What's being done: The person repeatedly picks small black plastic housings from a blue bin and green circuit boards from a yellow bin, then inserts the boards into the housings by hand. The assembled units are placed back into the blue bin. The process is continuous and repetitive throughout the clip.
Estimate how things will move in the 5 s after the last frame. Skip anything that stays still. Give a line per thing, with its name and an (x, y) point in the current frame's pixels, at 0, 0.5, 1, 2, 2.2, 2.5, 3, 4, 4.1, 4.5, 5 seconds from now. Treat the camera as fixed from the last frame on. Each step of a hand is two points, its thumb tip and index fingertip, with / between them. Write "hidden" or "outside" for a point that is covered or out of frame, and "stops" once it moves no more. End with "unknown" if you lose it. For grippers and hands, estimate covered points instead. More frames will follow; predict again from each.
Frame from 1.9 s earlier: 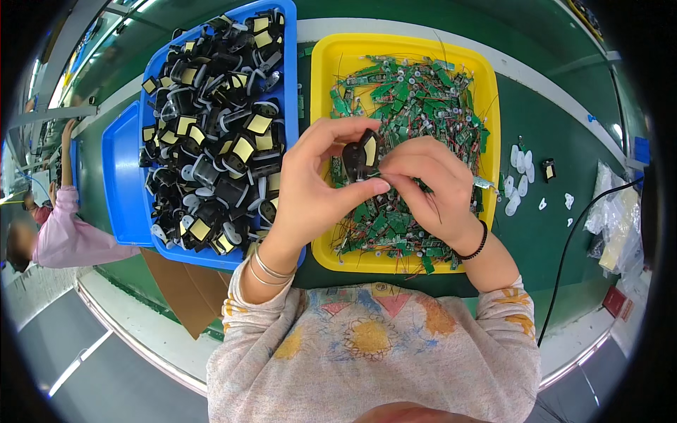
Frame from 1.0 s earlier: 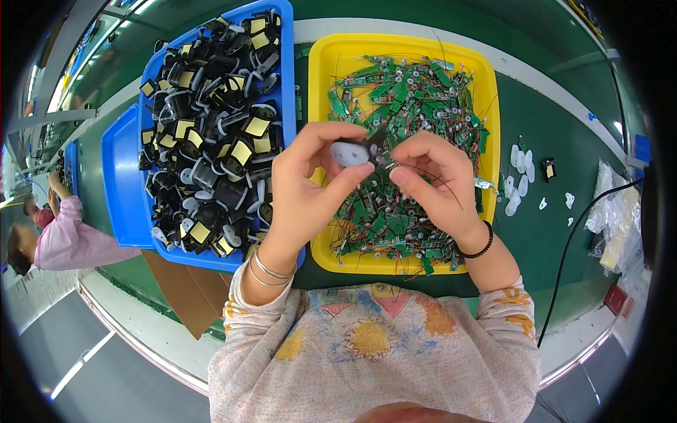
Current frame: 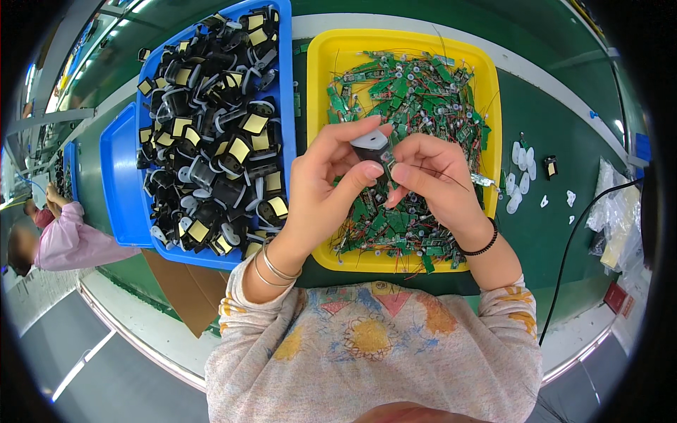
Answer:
black plastic housing with grey cap: (373, 154) (371, 156) (371, 154) outside outside outside outside hidden hidden hidden hidden
black plastic housing with grey cap: hidden hidden hidden hidden (188, 127) (174, 124) (371, 139) (374, 140) (375, 139) (379, 137) (381, 150)
green circuit board with wires: hidden hidden hidden hidden hidden hidden (367, 75) (409, 173) (405, 173) (404, 173) (395, 187)
left hand: (379, 166)/(370, 119) (369, 176)/(376, 127) (372, 181)/(379, 124) (205, 136)/(183, 136) (204, 140)/(187, 139) (181, 119)/(174, 117) (372, 143)/(368, 138) (383, 183)/(368, 151) (385, 180)/(369, 148) (375, 174)/(368, 147) (369, 179)/(367, 158)
right hand: (396, 171)/(391, 166) (384, 178)/(393, 173) (388, 179)/(396, 174) (452, 13)/(454, 10) (442, 9)/(445, 4) (439, 16)/outside (386, 73)/(385, 61) (404, 181)/(423, 172) (401, 182)/(418, 175) (399, 181)/(419, 176) (391, 195)/(409, 190)

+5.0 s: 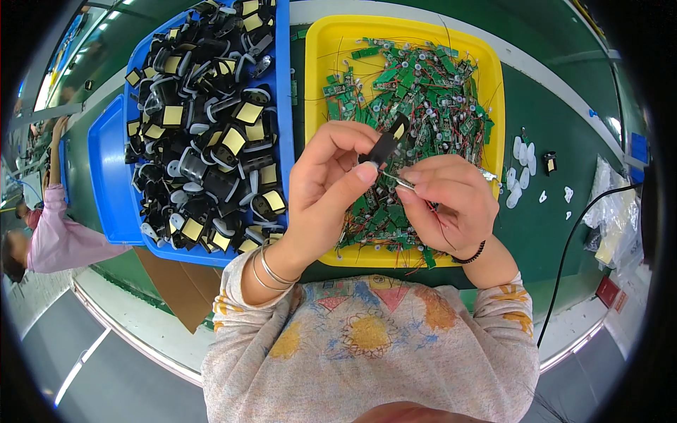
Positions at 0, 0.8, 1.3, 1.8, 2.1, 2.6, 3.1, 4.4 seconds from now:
black plastic housing with grey cap: (387, 142) (380, 157) (373, 157) (369, 160) (368, 154) (379, 148) stops
green circuit board with wires: (402, 182) (390, 176) (386, 178) (391, 169) (396, 171) (401, 164) (399, 165) (386, 173)
left hand: (374, 172)/(373, 150) (391, 196)/(361, 167) (382, 194)/(349, 177) (389, 183)/(370, 148) (371, 161)/(355, 112) (385, 167)/(372, 119) (385, 172)/(373, 122) (374, 175)/(379, 128)
right hand: (397, 190)/(418, 186) (397, 174)/(397, 166) (396, 175)/(397, 168) (400, 174)/(400, 162) (402, 175)/(405, 161) (406, 164)/(406, 150) (404, 166)/(406, 151) (392, 179)/(400, 174)

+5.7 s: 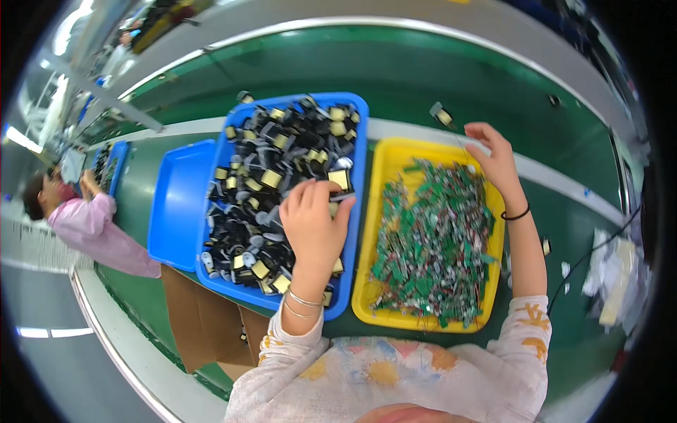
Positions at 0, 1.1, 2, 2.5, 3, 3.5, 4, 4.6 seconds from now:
black plastic housing with grey cap: (340, 184) (413, 219) (412, 221) (411, 225) (412, 231) (411, 227) (402, 237) (403, 236)
green circuit board with wires: hidden (456, 222) (429, 245) (420, 252) (415, 257) (418, 246) (414, 251) (414, 250)
left hand: (349, 201)/(335, 191) (403, 231)/(408, 221) (405, 242)/(407, 224) (402, 237)/(404, 227) (401, 244)/(403, 236) (417, 258)/(406, 239) (412, 260)/(399, 220) (416, 264)/(409, 214)
right hand: (469, 147)/(469, 130) (464, 219)/(465, 207) (428, 249)/(439, 243) (418, 258)/(429, 251) (411, 266)/(419, 249) (423, 248)/(425, 241) stops

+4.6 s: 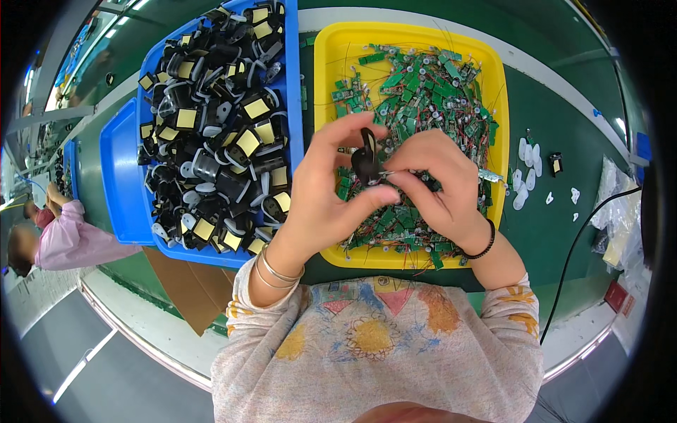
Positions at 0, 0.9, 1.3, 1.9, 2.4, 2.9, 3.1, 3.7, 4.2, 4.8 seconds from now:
black plastic housing with grey cap: (366, 157) (395, 161) (396, 166) (399, 158) (390, 161) (368, 161) (347, 171) outside outside outside
green circuit board with wires: (385, 174) (406, 172) (401, 174) (397, 176) (380, 179) (389, 170) (395, 172) hidden hidden hidden
black plastic housing with grey cap: hidden hidden hidden hidden hidden hidden hidden hidden (221, 106) (400, 145)
left hand: (392, 194)/(370, 123) (379, 169)/(376, 127) (377, 168)/(377, 132) (375, 172)/(381, 132) (369, 181)/(382, 146) (374, 176)/(376, 140) (378, 176)/(378, 136) (252, 123)/(222, 116) (245, 122)/(220, 115) (388, 174)/(390, 142)
right hand: (396, 176)/(396, 166) (410, 165)/(411, 157) (404, 173)/(407, 158) (397, 180)/(404, 177) (388, 189)/(398, 183) (394, 181)/(395, 169) (399, 180)/(401, 171) (442, 8)/outside (371, 91)/(362, 73) (428, 160)/(440, 130)

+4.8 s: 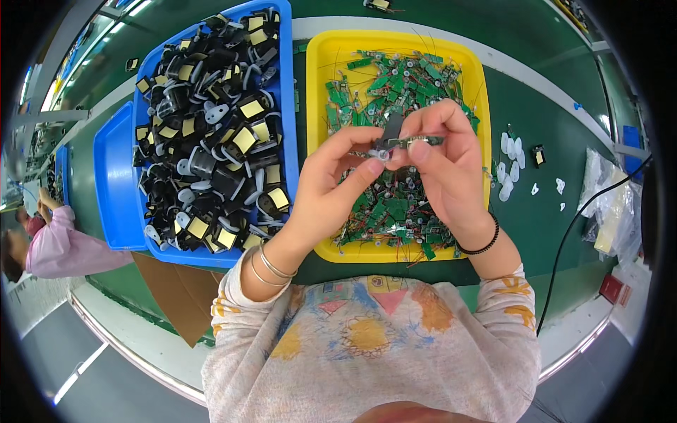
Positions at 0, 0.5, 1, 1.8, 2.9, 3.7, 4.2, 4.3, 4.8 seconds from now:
black plastic housing with grey cap: (387, 137) (374, 139) (366, 140) (373, 146) (351, 170) (359, 153) (349, 159) (362, 159) (359, 155)
green circuit board with wires: (417, 141) (398, 165) (383, 169) (385, 167) (368, 182) (378, 167) (377, 172) (381, 164) (379, 160)
left hand: (377, 165)/(377, 135) (377, 172)/(368, 144) (368, 169)/(359, 149) (368, 174)/(361, 154) (380, 195)/(364, 144) (360, 166)/(349, 139) (346, 147)/(346, 125) (357, 154)/(357, 135) (366, 164)/(353, 131)
right hand: (414, 145)/(423, 119) (396, 172)/(409, 160) (388, 173)/(398, 167) (383, 171)/(390, 160) (377, 181)/(378, 170) (389, 176)/(391, 165) (387, 175)/(386, 166) (390, 167)/(388, 159) (388, 163)/(387, 154)

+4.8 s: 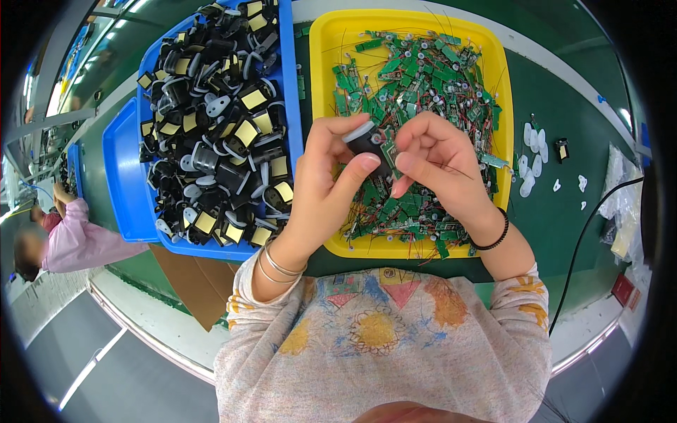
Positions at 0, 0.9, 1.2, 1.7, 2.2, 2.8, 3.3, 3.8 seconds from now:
black plastic housing with grey cap: (369, 147) (377, 156) (381, 161) (379, 137) (364, 148) (356, 154) (366, 176) (353, 162)
green circuit board with wires: (390, 154) (390, 170) (389, 175) (385, 165) (380, 173) (378, 178) hidden hidden
left hand: (376, 157)/(362, 121) (380, 166)/(370, 124) (382, 176)/(369, 131) (385, 176)/(377, 122) (373, 177)/(372, 130) (387, 184)/(368, 116) (383, 193)/(375, 140) (402, 184)/(379, 109)
right hand: (400, 158)/(399, 148) (398, 172)/(391, 167) (399, 177)/(392, 173) (390, 171)/(397, 165) (386, 181)/(391, 171) (389, 181)/(388, 170) (389, 191)/(387, 182) (397, 179)/(398, 169)

